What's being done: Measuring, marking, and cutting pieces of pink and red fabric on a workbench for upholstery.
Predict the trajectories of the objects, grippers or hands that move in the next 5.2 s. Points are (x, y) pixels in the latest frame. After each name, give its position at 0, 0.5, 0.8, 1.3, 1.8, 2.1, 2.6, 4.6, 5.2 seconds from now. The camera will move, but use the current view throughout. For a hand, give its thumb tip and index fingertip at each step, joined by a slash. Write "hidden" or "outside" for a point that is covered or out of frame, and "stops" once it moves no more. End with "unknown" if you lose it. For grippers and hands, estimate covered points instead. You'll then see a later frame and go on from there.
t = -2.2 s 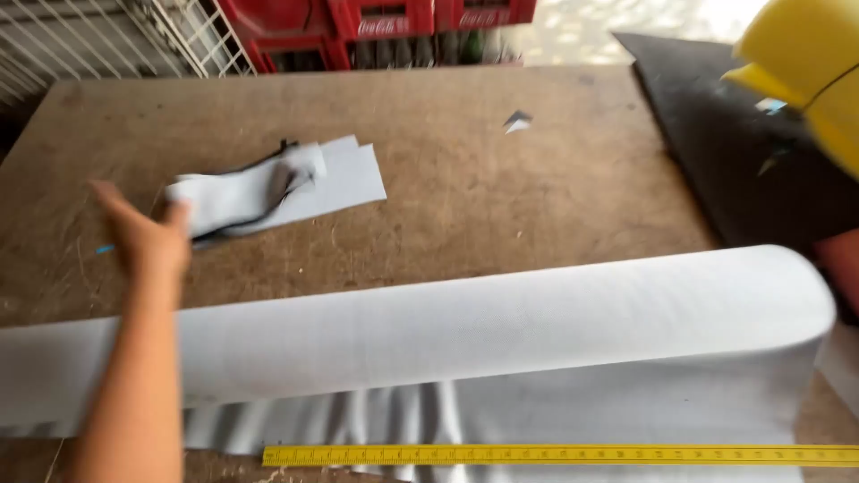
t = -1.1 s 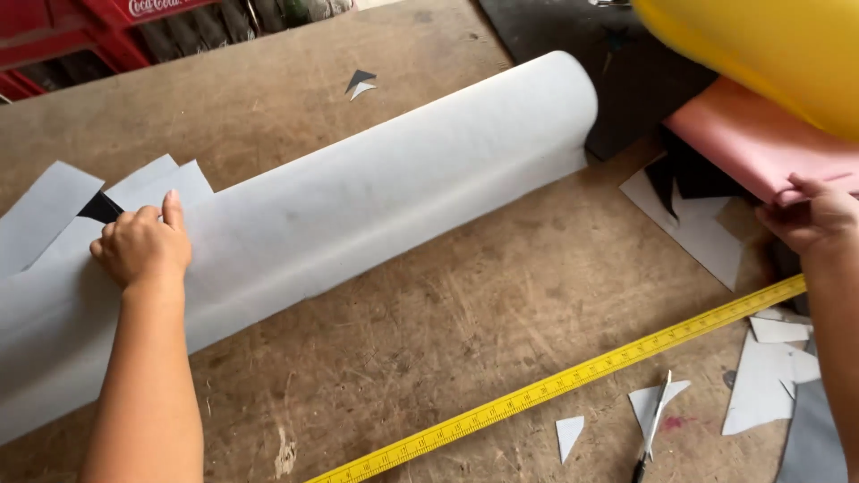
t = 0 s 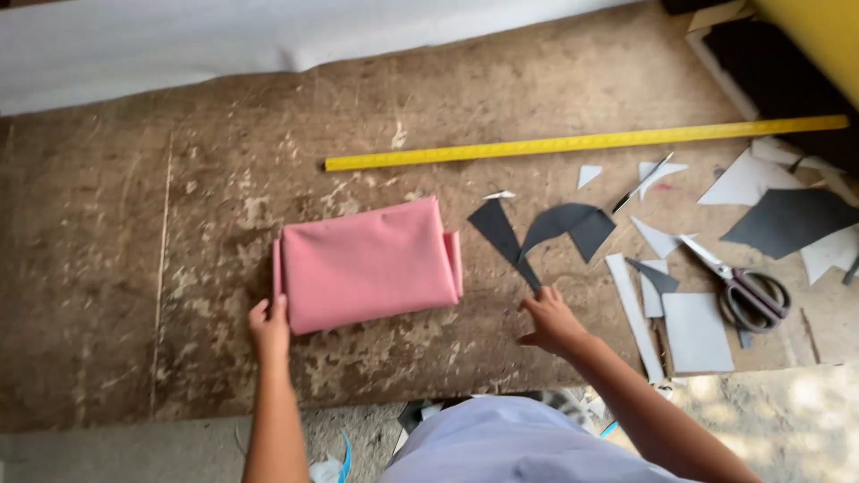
pink and red fabric sheet: (368, 264) (343, 257) (160, 212) (344, 269) (395, 288) (389, 294) (400, 294) (282, 227) (348, 206)
black and silver pen: (642, 184) (642, 184) (642, 184) (636, 153) (543, 192) (477, 291) (649, 298) (600, 106) (438, 278)
left hand: (283, 294)/(265, 298) (247, 248)/(234, 259) (170, 290)/(164, 307) (433, 333)/(437, 332) (410, 316)/(408, 316) (276, 338)/(233, 346) (204, 321)/(195, 314) outside/(130, 477) (290, 302)/(280, 301)
right hand: (520, 343)/(522, 309) (566, 292)/(571, 279) (648, 217)/(634, 197) (641, 161)/(640, 155) (533, 212)/(537, 198) (472, 325)/(492, 286) (642, 328)/(656, 332) (615, 51)/outside (420, 293)/(426, 282)

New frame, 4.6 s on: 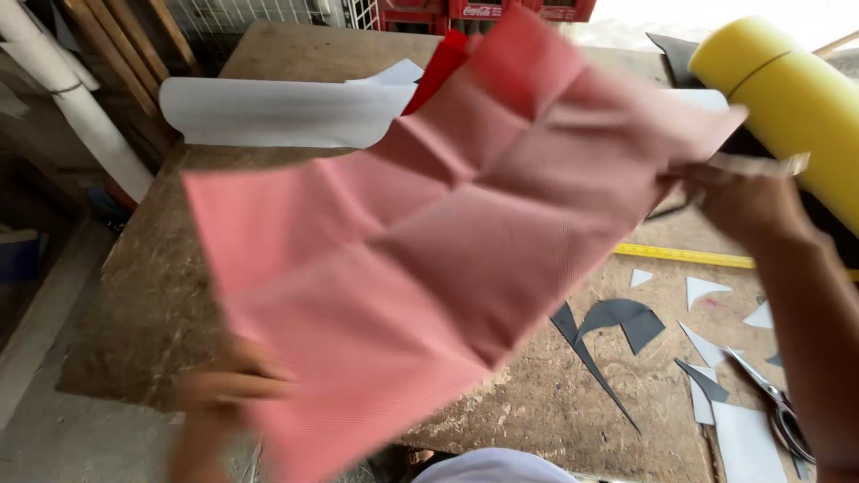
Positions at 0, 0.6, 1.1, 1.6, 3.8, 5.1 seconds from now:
pink and red fabric sheet: (450, 235) (445, 251) (499, 281) (564, 316) (454, 163) (434, 238)
black and silver pen: (675, 207) (513, 327) hidden hidden (547, 414) (636, 392)
left hand: (276, 411)/(300, 394) (366, 330)/(356, 327) (516, 352)/(519, 348) (327, 318)/(281, 318) outside (448, 398)/(433, 358)
right hand: (691, 170)/(693, 134) (495, 338)/(498, 331) unknown

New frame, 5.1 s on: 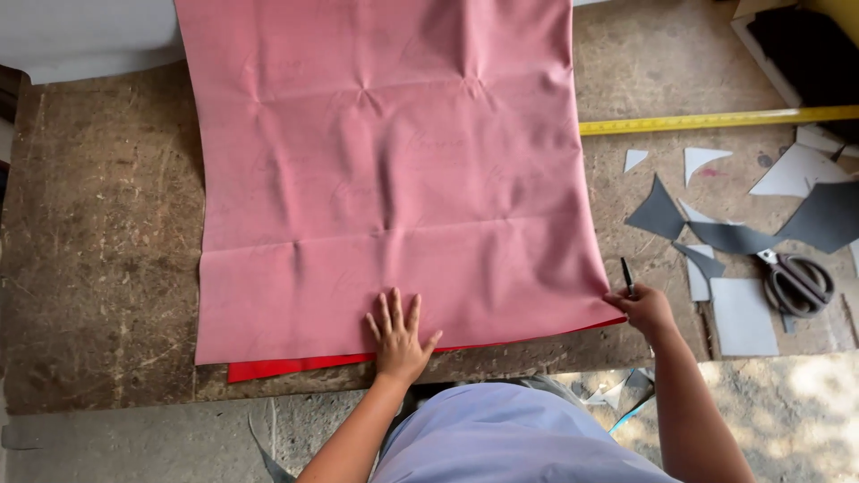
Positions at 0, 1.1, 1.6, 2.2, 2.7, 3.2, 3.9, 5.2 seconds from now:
pink and red fabric sheet: (389, 168) (470, 182) (470, 182) (439, 163) (389, 158) stops
long yellow ruler: (671, 122) (661, 139) (629, 180) (576, 247) (480, 326) (450, 331) (466, 315) (497, 306)
black and silver pen: (631, 286) (705, 128) hidden hidden (590, 277) (567, 293) (644, 268) (585, 323)
left hand: (441, 332)/(417, 295) (555, 353)/(533, 312) (549, 312)/(534, 277) (451, 319)/(450, 314) (224, 351)/(219, 342) (224, 342)/(203, 336) (220, 338)/(198, 333) (210, 341)/(195, 335)
right hand: (608, 297)/(616, 297) (706, 156)/(700, 132) unknown

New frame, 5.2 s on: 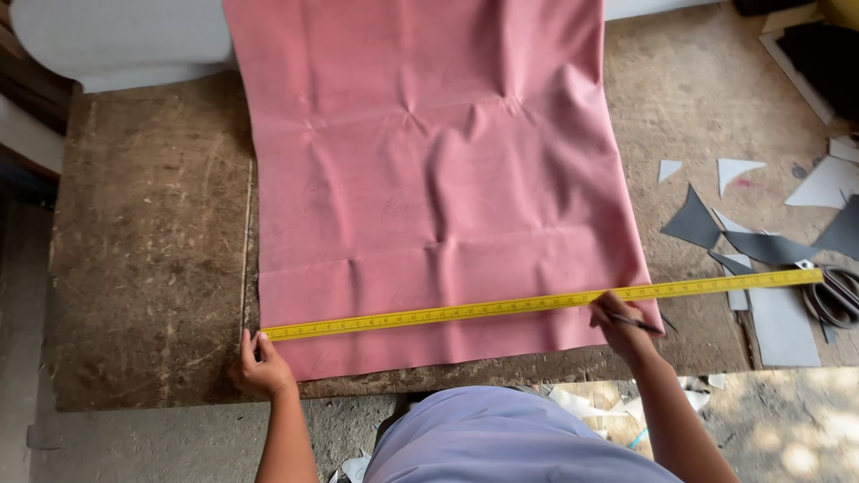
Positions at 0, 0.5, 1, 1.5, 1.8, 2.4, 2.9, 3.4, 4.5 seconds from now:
long yellow ruler: (544, 302) (518, 255) (497, 215) (518, 210) (519, 212) (592, 273) (579, 405) (577, 374) (576, 360)
black and silver pen: (628, 321) (626, 276) (598, 229) (609, 218) (601, 216) (585, 296) outside (595, 471) (637, 338)
left hand: (257, 333)/(243, 327) (265, 276)/(252, 266) (261, 241)/(247, 234) (265, 233)/(246, 225) (265, 233)/(247, 224) (328, 197)/(309, 186) (557, 276)/(560, 240) (561, 285)/(558, 236) (560, 289)/(547, 236)
right hand: (589, 308)/(594, 317) (603, 255)/(603, 240) (569, 214)/(573, 197) (569, 211)/(568, 211) (564, 212)/(563, 216) (564, 273)/(571, 264) (579, 456)/(588, 475) (574, 414)/(584, 426) (614, 301)/(626, 298)

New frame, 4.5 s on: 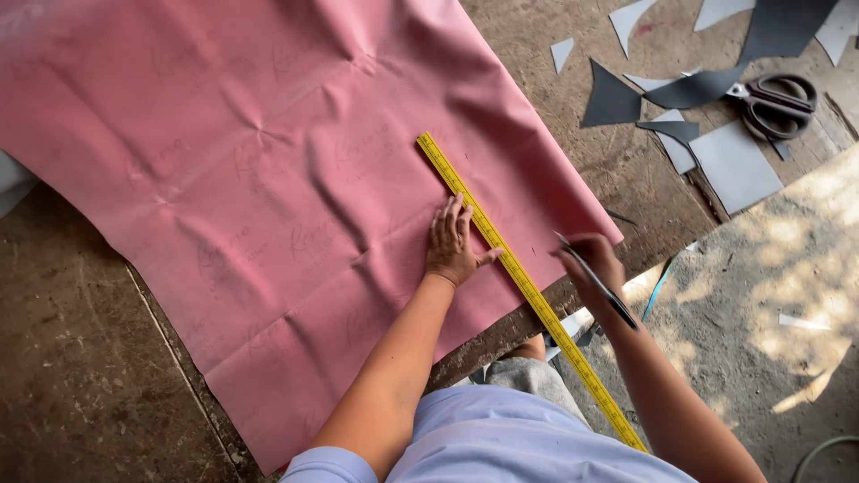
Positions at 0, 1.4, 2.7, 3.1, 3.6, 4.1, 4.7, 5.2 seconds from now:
long yellow ruler: (550, 319) (543, 297) (553, 290) (558, 305) (457, 281) outside (395, 437) (406, 421)
black and silver pen: (596, 280) (461, 105) (481, 132) (619, 316) (570, 372) (413, 357) (401, 310) (379, 321)
left hand: (506, 254)/(470, 205) (508, 249)/(474, 202) (513, 240)/(482, 188) (516, 239)/(481, 191) (464, 280)/(452, 265) outside (387, 426)/(403, 432) (397, 416)/(396, 405)
right hand: (559, 252)/(570, 241) (450, 109)/(447, 108) (461, 127)/(457, 130) (590, 300)/(584, 306) (539, 343)/(546, 343) (393, 365)/(383, 362) (380, 321)/(381, 324) (359, 329)/(346, 325)

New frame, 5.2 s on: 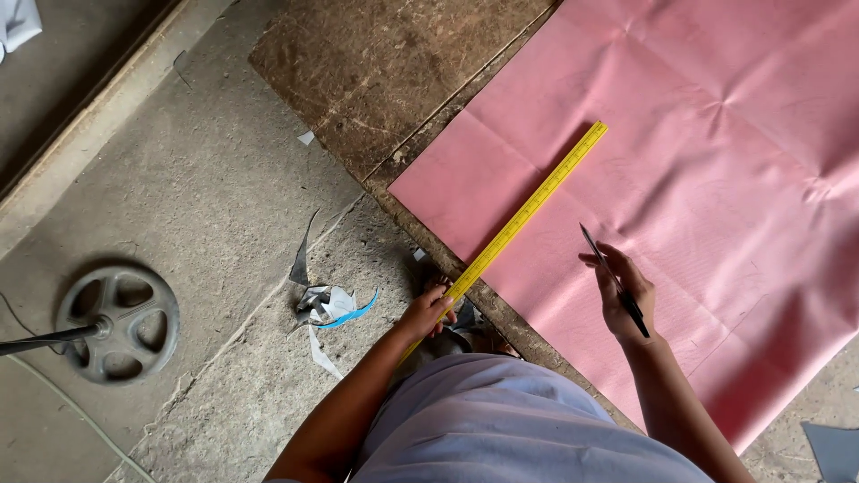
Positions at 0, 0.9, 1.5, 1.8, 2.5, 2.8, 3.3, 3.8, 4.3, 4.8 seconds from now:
long yellow ruler: (443, 303) (445, 298) (451, 298) (450, 293) (755, 132) (653, 286) (644, 333) (635, 313) (655, 322) (657, 311)
black and silver pen: (615, 280) (585, 205) (659, 127) (670, 137) (792, 421) (764, 417) (730, 422) (756, 430) (606, 241) (583, 227)
left hand: (451, 295)/(450, 289) (449, 298)/(449, 289) (448, 299)/(455, 295) (448, 294)/(454, 298) outside (611, 211)/(592, 208) (535, 225)/(509, 178) (536, 231)/(504, 185) (546, 236)/(510, 187) (546, 233)/(509, 184)
right hand: (601, 262)/(595, 247) (558, 204)/(554, 206) (631, 129)/(624, 125) (649, 142)/(654, 139) (734, 392)/(805, 365) (724, 401)/(748, 384) (697, 406)/(718, 392) (726, 407)/(746, 398) (593, 236)/(594, 226) (569, 223)/(565, 222)

